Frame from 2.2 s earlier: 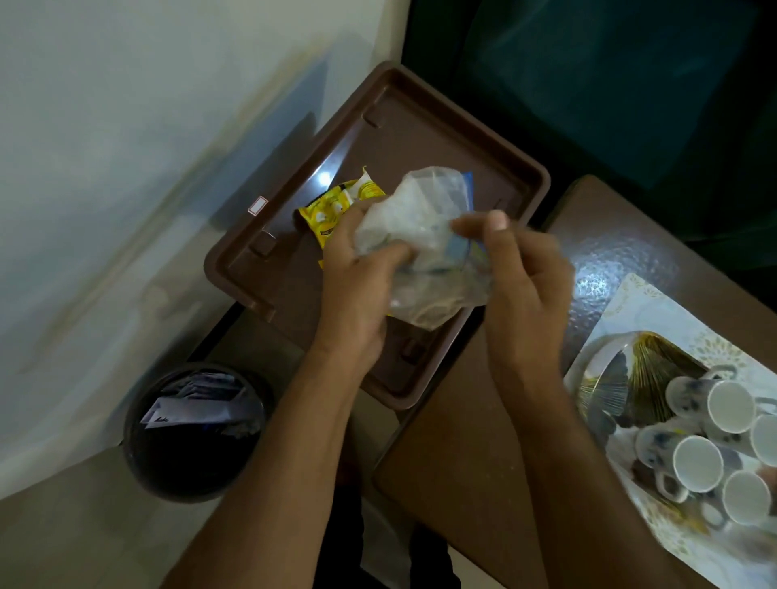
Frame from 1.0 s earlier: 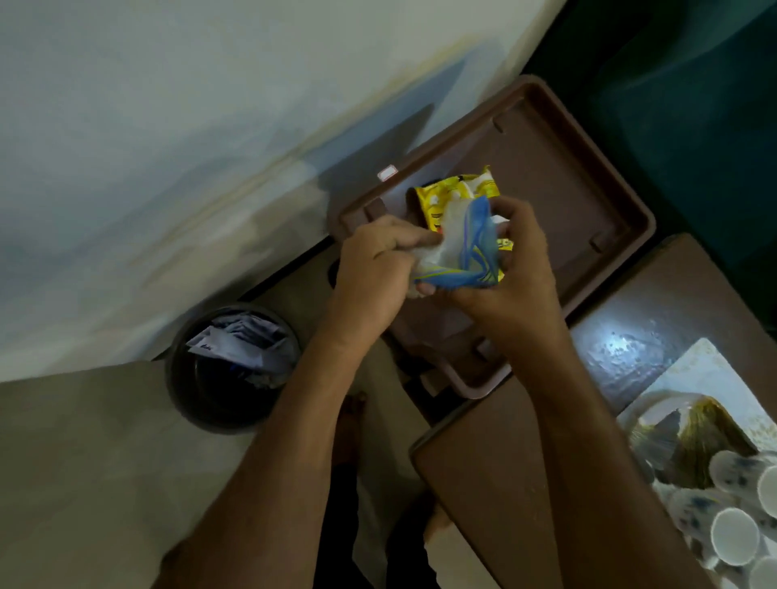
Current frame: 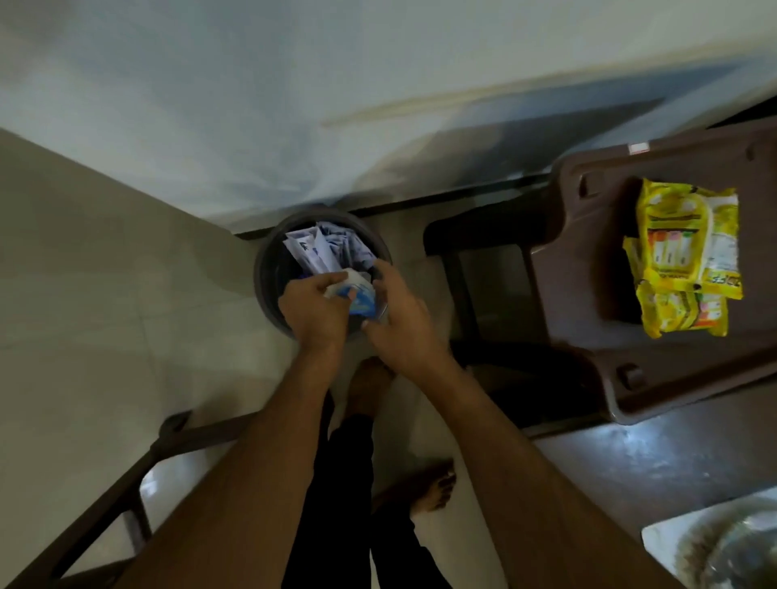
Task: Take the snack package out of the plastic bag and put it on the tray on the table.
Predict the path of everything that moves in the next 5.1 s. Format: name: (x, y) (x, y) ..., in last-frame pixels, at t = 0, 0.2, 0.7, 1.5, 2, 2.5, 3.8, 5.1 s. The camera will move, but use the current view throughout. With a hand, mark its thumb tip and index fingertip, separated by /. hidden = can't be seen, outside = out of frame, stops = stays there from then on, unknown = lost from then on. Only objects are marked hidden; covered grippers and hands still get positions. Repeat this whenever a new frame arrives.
yellow soya chunks packet: (690, 238) (690, 238) (690, 238) (708, 242) (724, 231) (744, 218) (673, 192) (690, 240)
yellow soya chunks packet: (677, 306) (677, 306) (677, 306) (677, 306) (677, 306) (677, 306) (677, 286) (755, 302)
left hand: (356, 289)/(345, 277) (357, 290)/(337, 270) (389, 268)/(376, 250) (660, 281)/(690, 231) (701, 240)/(709, 246) (773, 159)/(722, 177) (674, 225)/(647, 188) (773, 304)/(716, 276)
right hand: (367, 317)/(377, 261) (369, 321)/(368, 285) (399, 308)/(396, 278) (722, 336)/(764, 284) (714, 307)/(774, 262) (762, 251)/(763, 237) (686, 295)/(706, 316) (742, 291)/(742, 279)

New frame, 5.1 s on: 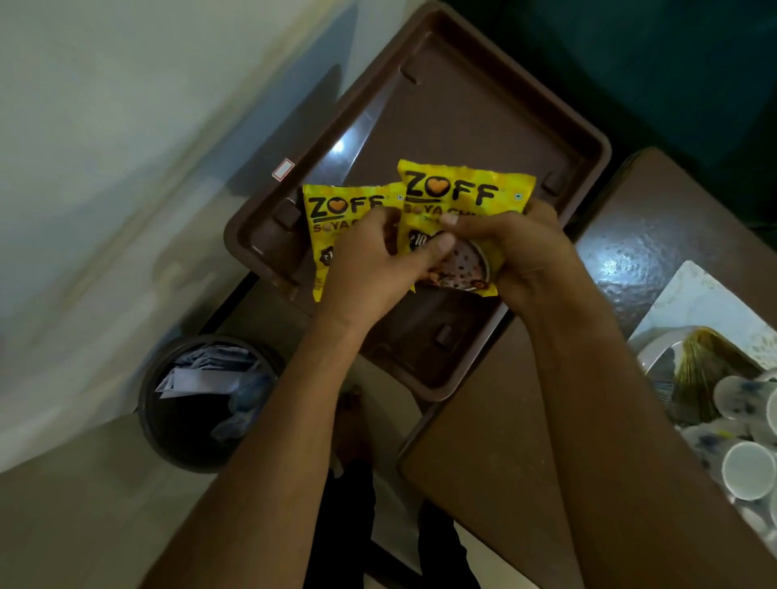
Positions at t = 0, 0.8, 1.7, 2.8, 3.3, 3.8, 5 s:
yellow soya chunks packet: (350, 233) (350, 233) (362, 235) (609, 296) (763, 394) (718, 395) (697, 396)
yellow soya chunks packet: (461, 228) (480, 217) (483, 225) (723, 332) outside outside outside
left hand: (453, 236)/(423, 226) (399, 231)/(399, 236) (366, 246)/(310, 204) (610, 291)/(610, 266) (767, 363)/(764, 359) (722, 370)/(718, 366) (701, 390)/(707, 336)
right hand: (441, 229)/(454, 205) (471, 188)/(472, 185) (464, 245)/(482, 207) (736, 365)/(726, 306) outside outside outside

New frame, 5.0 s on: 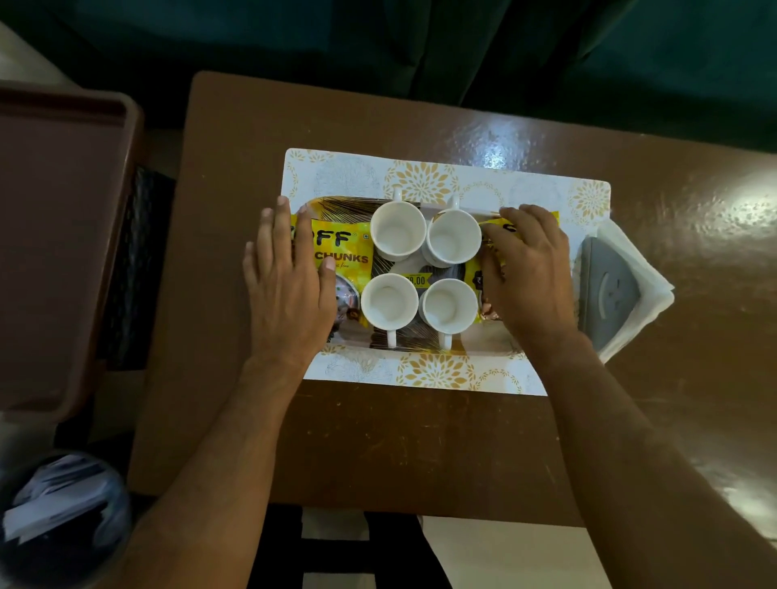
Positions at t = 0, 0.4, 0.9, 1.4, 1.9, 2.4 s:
left hand: (328, 257)/(301, 209) (335, 252)/(304, 203) (344, 256)/(313, 206) (387, 290)/(358, 248) (411, 317)/(391, 263) (412, 315)/(389, 262)
right hand: (492, 245)/(491, 230) (498, 266)/(502, 231) (501, 272)/(509, 235) (477, 289)/(499, 265) (438, 317)/(474, 282) (438, 313)/(477, 279)

